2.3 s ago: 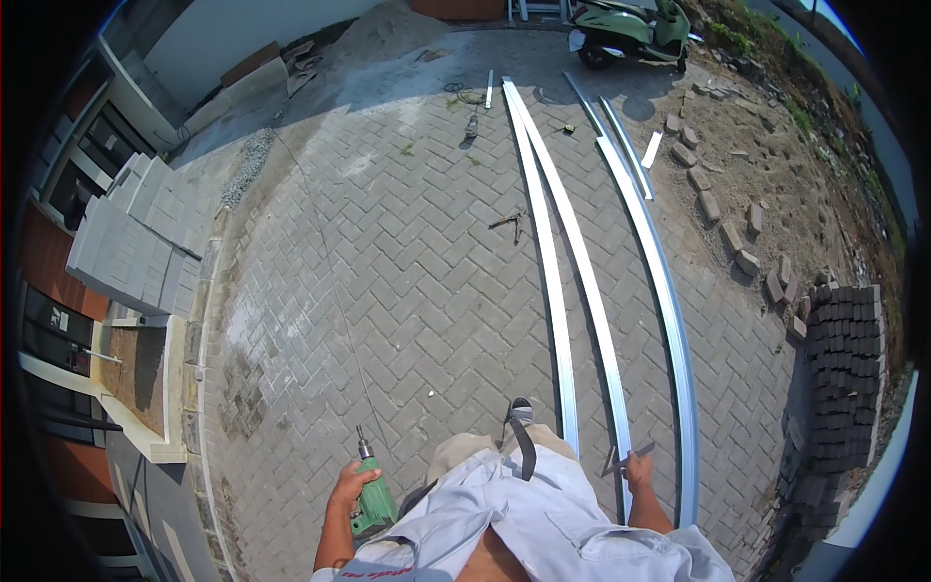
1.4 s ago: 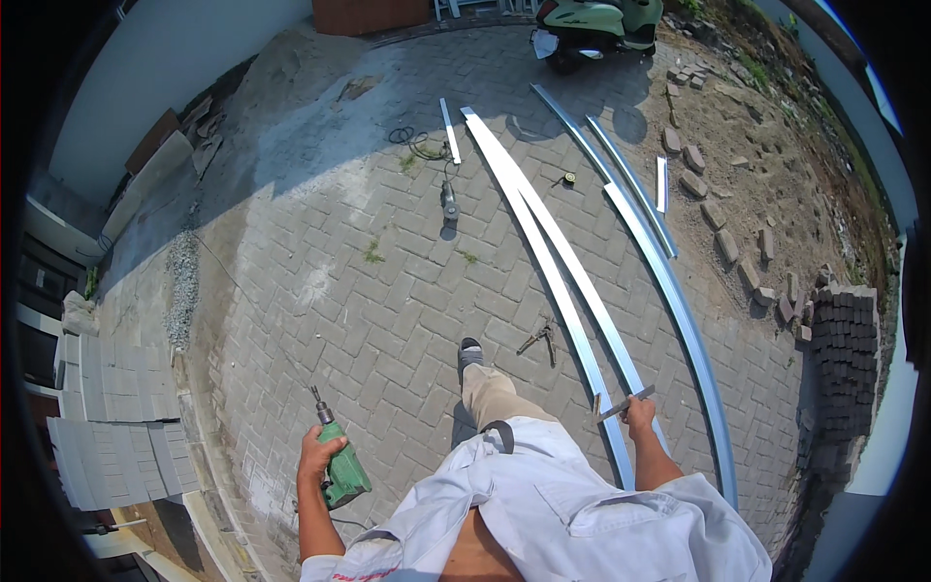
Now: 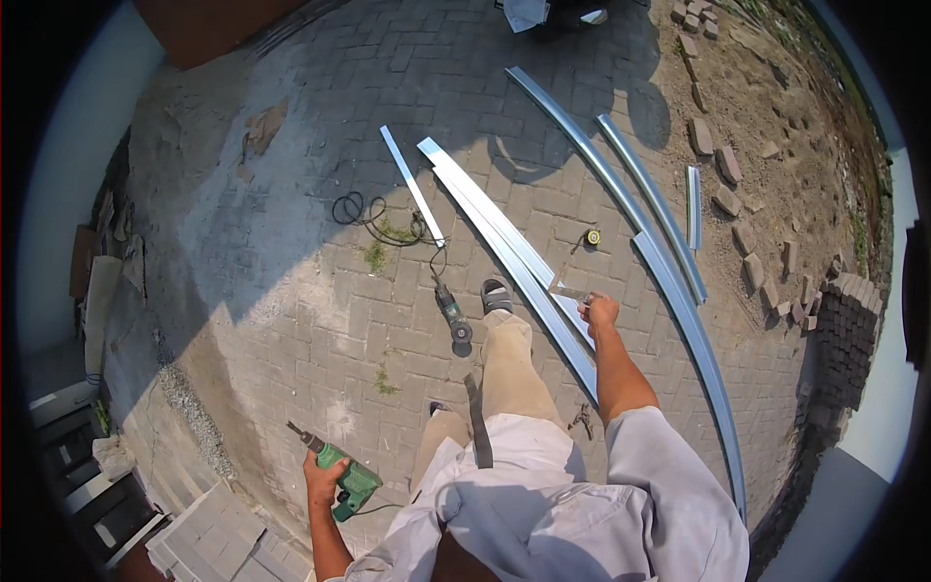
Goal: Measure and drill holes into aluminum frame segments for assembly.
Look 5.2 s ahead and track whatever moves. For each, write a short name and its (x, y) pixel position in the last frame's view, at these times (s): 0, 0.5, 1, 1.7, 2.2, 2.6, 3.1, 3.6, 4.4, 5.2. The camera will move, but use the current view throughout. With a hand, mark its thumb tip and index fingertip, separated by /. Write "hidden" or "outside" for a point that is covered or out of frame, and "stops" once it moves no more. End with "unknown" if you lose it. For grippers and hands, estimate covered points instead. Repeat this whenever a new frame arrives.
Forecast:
green electric drill: (346, 474) (359, 391) (353, 441) (525, 348) (548, 356) (548, 362) (539, 366) (501, 384) (418, 396) (251, 256)
metal try square: (570, 292) (583, 262) stops
left hand: (347, 460)/(332, 447) (346, 378)/(336, 366) (314, 448)/(324, 417) outside outside outside outside/(346, 576) (216, 510)/(217, 503) (145, 416)/(151, 410) (245, 155)/(252, 158)
right hand: (590, 299)/(590, 293) (510, 330)/(511, 306) (375, 475)/(357, 414) (525, 376)/(536, 338) (544, 378)/(561, 349) (545, 384)/(561, 354) (532, 388)/(553, 362) (486, 402)/(516, 382) (404, 414)/(434, 398) (230, 286)/(270, 262)

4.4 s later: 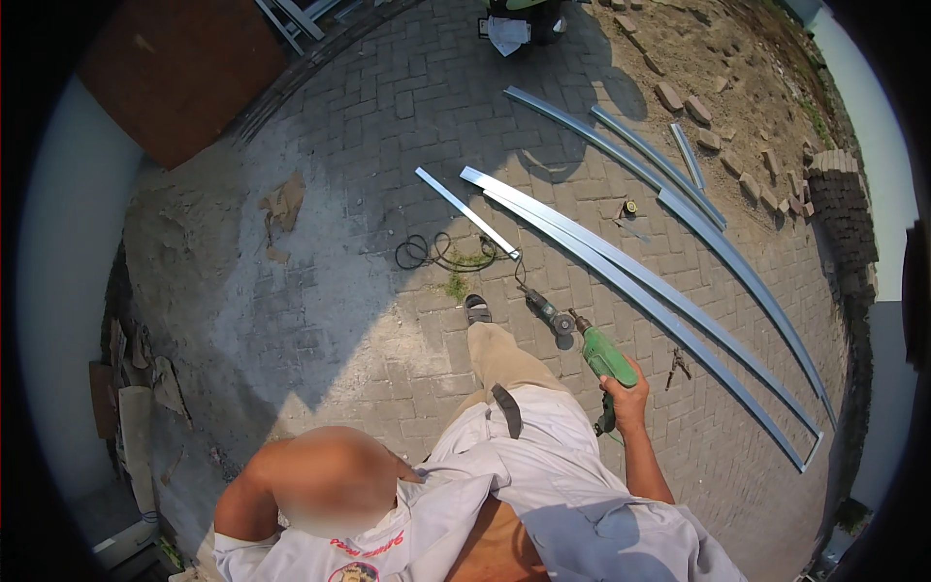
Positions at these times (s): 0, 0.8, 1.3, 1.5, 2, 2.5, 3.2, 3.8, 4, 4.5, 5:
green electric drill: (605, 359) (446, 271) (423, 230) (415, 194) (392, 122) (393, 109) (450, 127) (439, 153) (442, 158) (491, 196) (518, 202)
long aluminum channel: (650, 276) (650, 276) (650, 276) (650, 276) (650, 276) (650, 276) (650, 276) (650, 276) (650, 276) (604, 239) (604, 266)
left hand: (381, 514)/(386, 502) (358, 190)/(365, 192) (396, 147)/(400, 157) (397, 130)/(398, 138) (418, 83)/(415, 90) (429, 72)/(425, 77) (416, 131)/(422, 139) (407, 92)/(418, 88) (397, 77)/(400, 78) (463, 169)/(482, 162) (480, 212)/(508, 197)
right hand: (603, 379)/(616, 355) (440, 306)/(476, 269) (402, 261)/(448, 235) (401, 224)/(445, 203) (364, 137)/(409, 132) (363, 119)/(408, 120) (415, 127)/(462, 145) (413, 142)/(443, 169) (419, 149)/(449, 174) (469, 191)/(494, 202) (500, 201)/(522, 209)

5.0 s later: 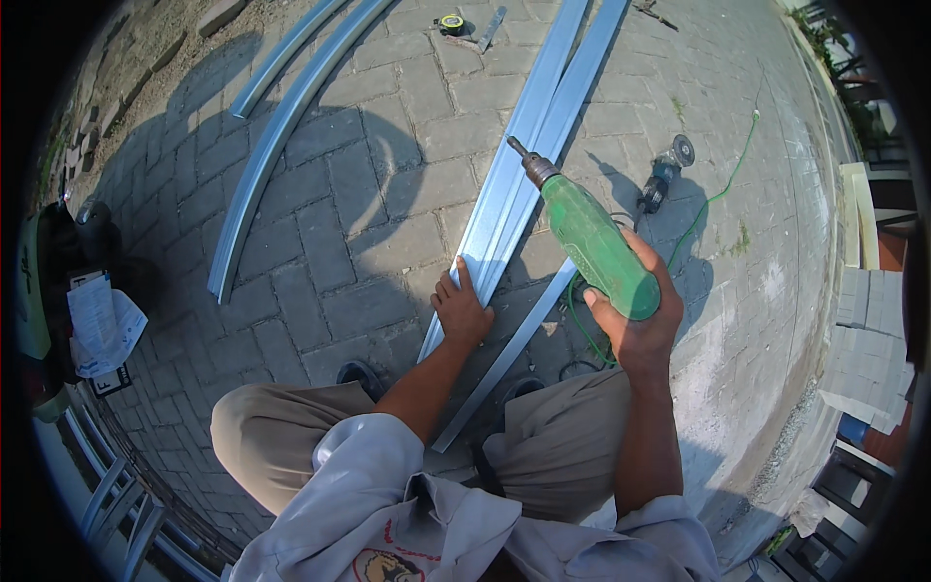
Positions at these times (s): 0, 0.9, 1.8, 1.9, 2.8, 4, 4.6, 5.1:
green electric drill: (596, 244) (601, 235) (587, 263) (587, 261) (576, 259) (588, 263) (590, 257) (569, 252)
long aluminum channel: (544, 84) (546, 93) (548, 87) (553, 79) (546, 82) (546, 89) (542, 94) (540, 105)
left hand: (492, 310)/(456, 258) (486, 313)/(443, 271) (484, 305)/(450, 279) (483, 305)/(450, 280) (479, 291)/(440, 274) (479, 291)/(441, 264) (477, 295)/(438, 268) (454, 333)/(433, 272)
right hand: (592, 294)/(626, 232) (601, 273)/(623, 218) (592, 296)/(606, 246) (593, 297)/(605, 248) (582, 293)/(594, 243) (594, 296)/(605, 248) (593, 289)/(603, 242) (577, 283)/(586, 236)

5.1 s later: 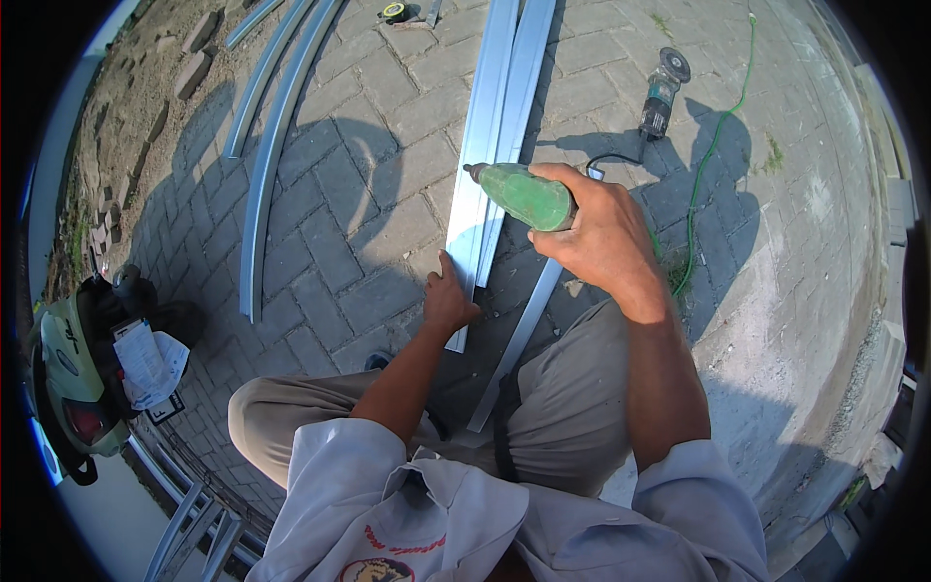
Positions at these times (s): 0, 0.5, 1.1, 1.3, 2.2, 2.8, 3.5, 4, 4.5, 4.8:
green electric drill: (525, 196) (545, 202) (593, 195) (592, 196) (531, 203) (589, 207) (661, 163) (662, 156) (650, 161) (654, 158)
long aluminum channel: (495, 58) (497, 59) (494, 55) (505, 66) (501, 57) (499, 30) (498, 19) (508, 14) (501, 19) (500, 20)
left hand: (470, 310)/(436, 252) (497, 263)/(445, 216) (480, 252)/(433, 208) (485, 280)/(437, 229) (451, 301)/(446, 280) (479, 271)/(432, 249) (488, 268)/(444, 247) stops
right hand: (544, 230)/(542, 174) (567, 240)/(566, 181) (604, 235)/(611, 182) (604, 235)/(610, 184) (552, 244)/(550, 214) (603, 244)/(610, 187) (665, 195)/(681, 153) (656, 187)/(673, 148) stops

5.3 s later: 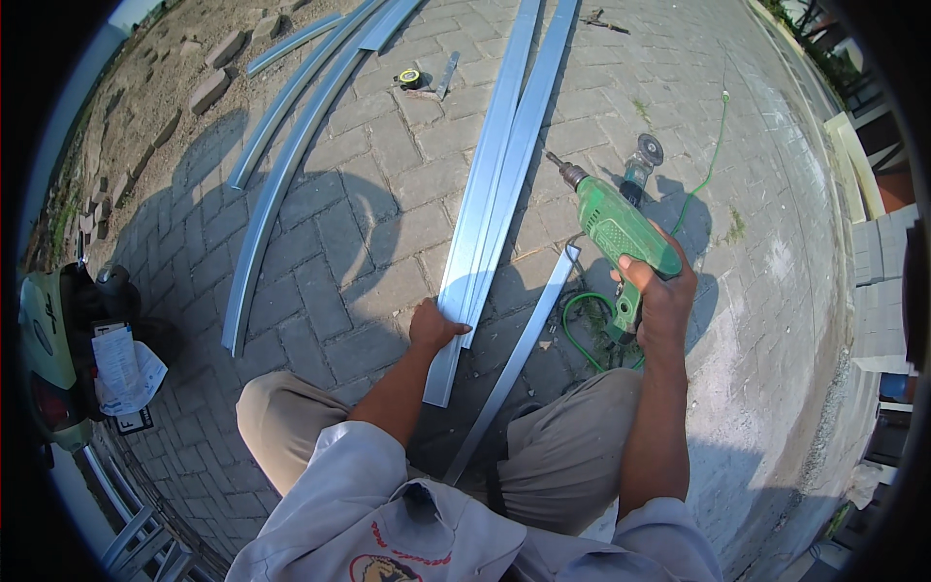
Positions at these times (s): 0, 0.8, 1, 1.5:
green electric drill: (624, 233) (576, 245) (563, 250) (548, 268)
left hand: (467, 329)/(431, 310) (477, 215)/(505, 239) (507, 205)/(543, 230) (557, 257)/(564, 245)
right hand: (630, 257)/(642, 222) (590, 280)/(604, 231) (564, 287)/(580, 233) (540, 315)/(578, 233)

